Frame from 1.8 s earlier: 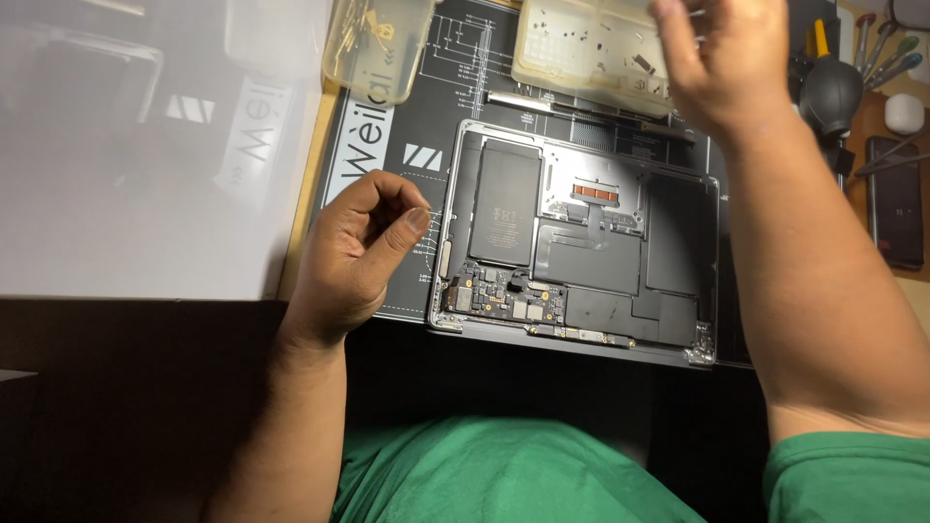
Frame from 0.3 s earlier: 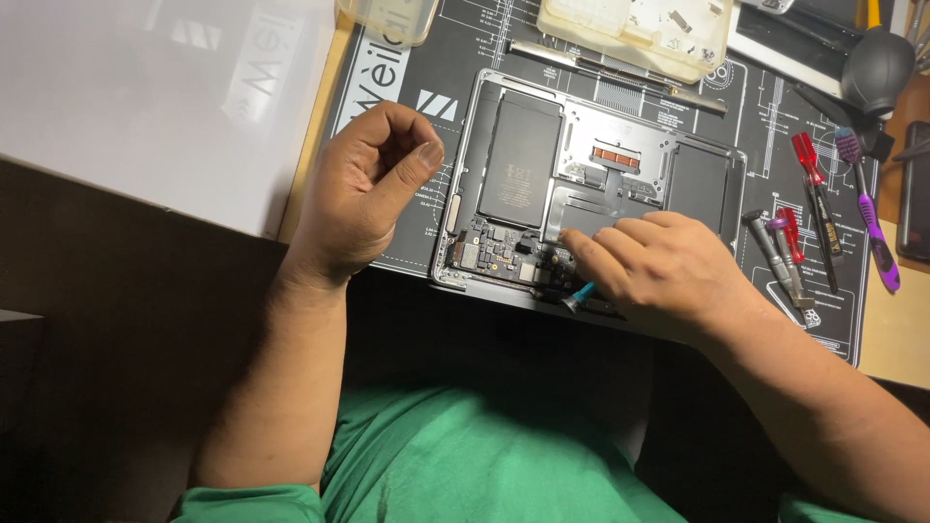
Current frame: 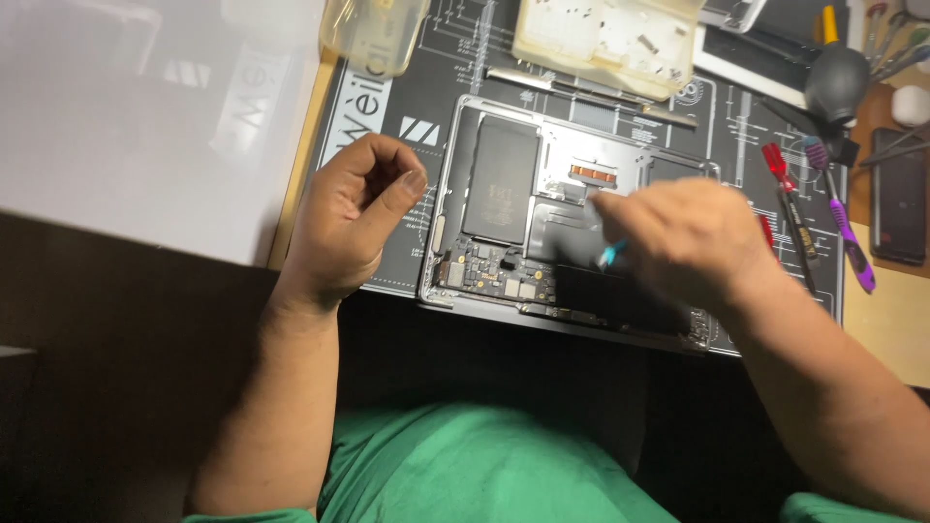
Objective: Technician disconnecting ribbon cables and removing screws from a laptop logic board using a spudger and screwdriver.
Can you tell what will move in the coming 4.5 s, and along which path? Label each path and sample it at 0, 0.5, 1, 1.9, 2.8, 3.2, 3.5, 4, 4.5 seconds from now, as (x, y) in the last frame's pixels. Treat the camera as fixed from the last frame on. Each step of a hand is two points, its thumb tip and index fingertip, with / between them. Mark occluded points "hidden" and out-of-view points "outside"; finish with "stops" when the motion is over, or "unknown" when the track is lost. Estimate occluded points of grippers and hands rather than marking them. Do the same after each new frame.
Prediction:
blue precision screwdriver: (612, 254) (653, 14) (630, 26) (815, 298) (751, 259) stops
left hand: (422, 178)/(421, 183) (421, 176)/(419, 184) (421, 176)/(417, 184) (411, 179)/(411, 177) (405, 174)/(405, 173) stops
right hand: (591, 220)/(608, 208) (653, 29)/(656, 18) (641, 34)/(641, 25) (804, 293)/(807, 267) (787, 264)/(788, 253) (802, 270)/(796, 274) (789, 265)/(788, 268) (776, 248)/(772, 261) (846, 217)/(837, 230)

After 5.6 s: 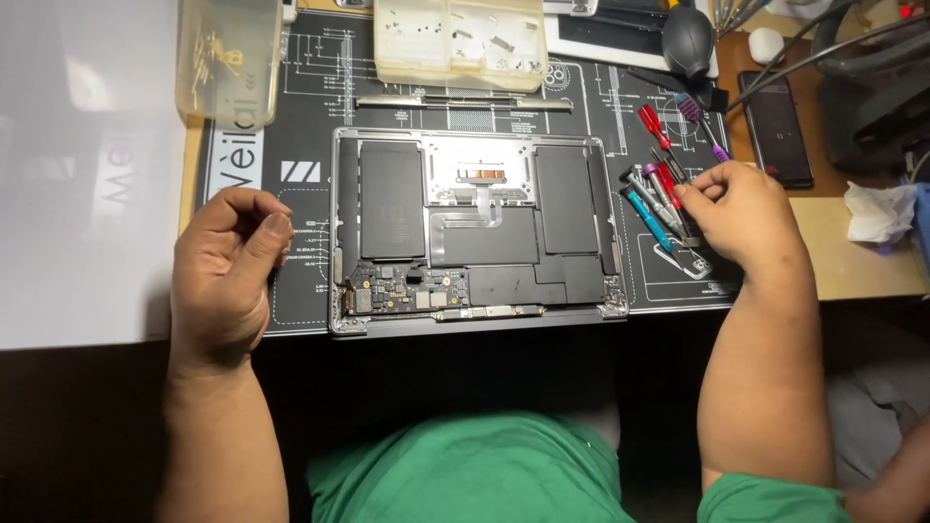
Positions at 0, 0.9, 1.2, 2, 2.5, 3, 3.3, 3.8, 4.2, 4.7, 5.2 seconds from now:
small narrow black circuit board: hidden (702, 161) (698, 166) (687, 179) stops
right hand: (683, 188)/(693, 197) (711, 182)/(715, 175) (635, 186)/(638, 169) (462, 269)/(446, 263) (456, 273)/(447, 264) (444, 266)/(449, 264) (439, 271)/(448, 268) (436, 271)/(451, 269) (438, 272)/(452, 271) (454, 267)/(446, 253) (521, 243)/(518, 245)

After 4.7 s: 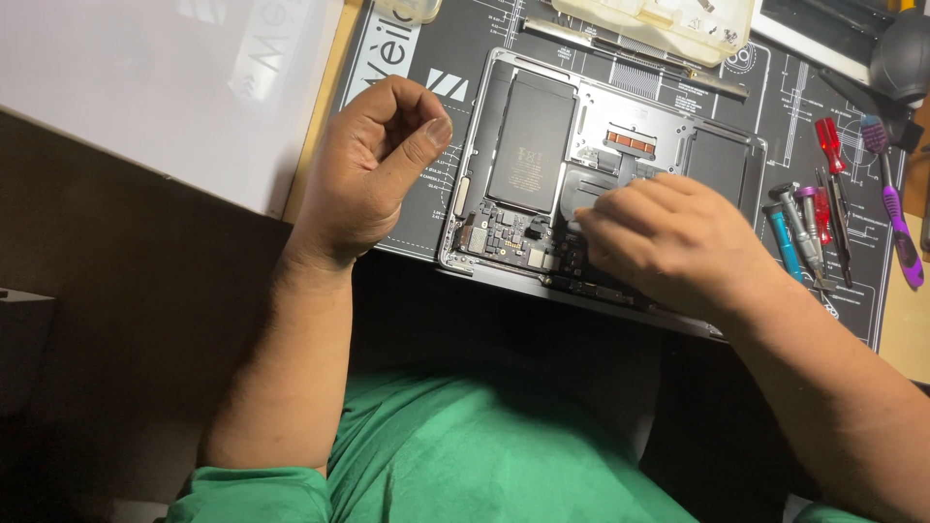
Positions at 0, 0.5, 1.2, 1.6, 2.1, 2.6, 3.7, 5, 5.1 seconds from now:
dark metal tweezers: (840, 232) (840, 232) (840, 232) (840, 232) (840, 232) (847, 199) outside (556, 226) (555, 227)
left hand: (446, 126)/(441, 132) (447, 126)/(443, 131) (463, 138)/(455, 146) (448, 141)/(448, 142) (429, 138)/(429, 133) (431, 137)/(430, 134) (433, 134)/(431, 134) (465, 137)/(458, 148) (465, 136)/(458, 147)
right hand: (585, 233)/(582, 215) (678, 228)/(675, 228) (797, 262)/(789, 258) (791, 258)/(780, 255) (862, 241)/(851, 240) (844, 229)/(848, 222) outside (586, 238)/(584, 233) (583, 240)/(581, 234)

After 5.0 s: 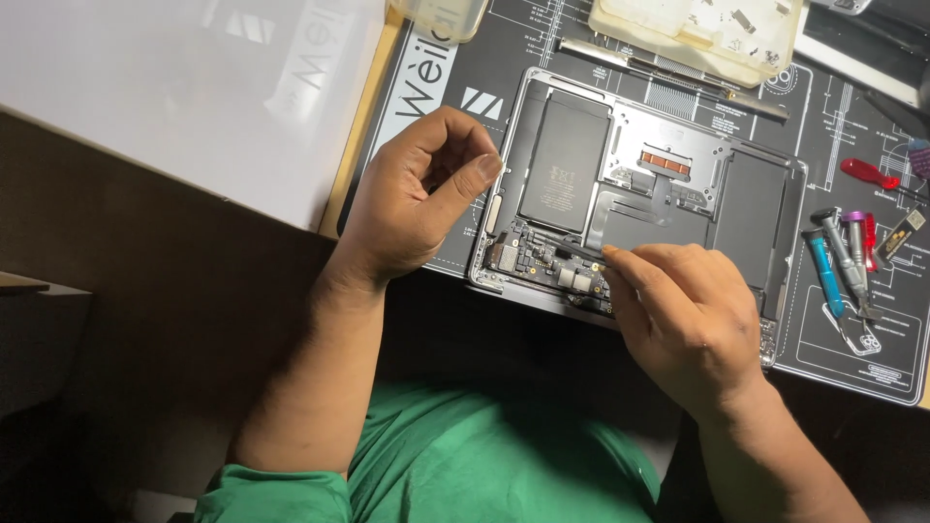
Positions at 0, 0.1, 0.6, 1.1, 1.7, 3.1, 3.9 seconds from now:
dark metal tweezers: (584, 250) (583, 251) (580, 245) (581, 242) (579, 235) (606, 253) (594, 255)
left hand: (497, 161)/(489, 172) (497, 161)/(489, 171) (497, 162)/(490, 170) (499, 164)/(493, 171) (500, 161)/(492, 172) (505, 207)/(500, 250) (503, 214)/(512, 236)

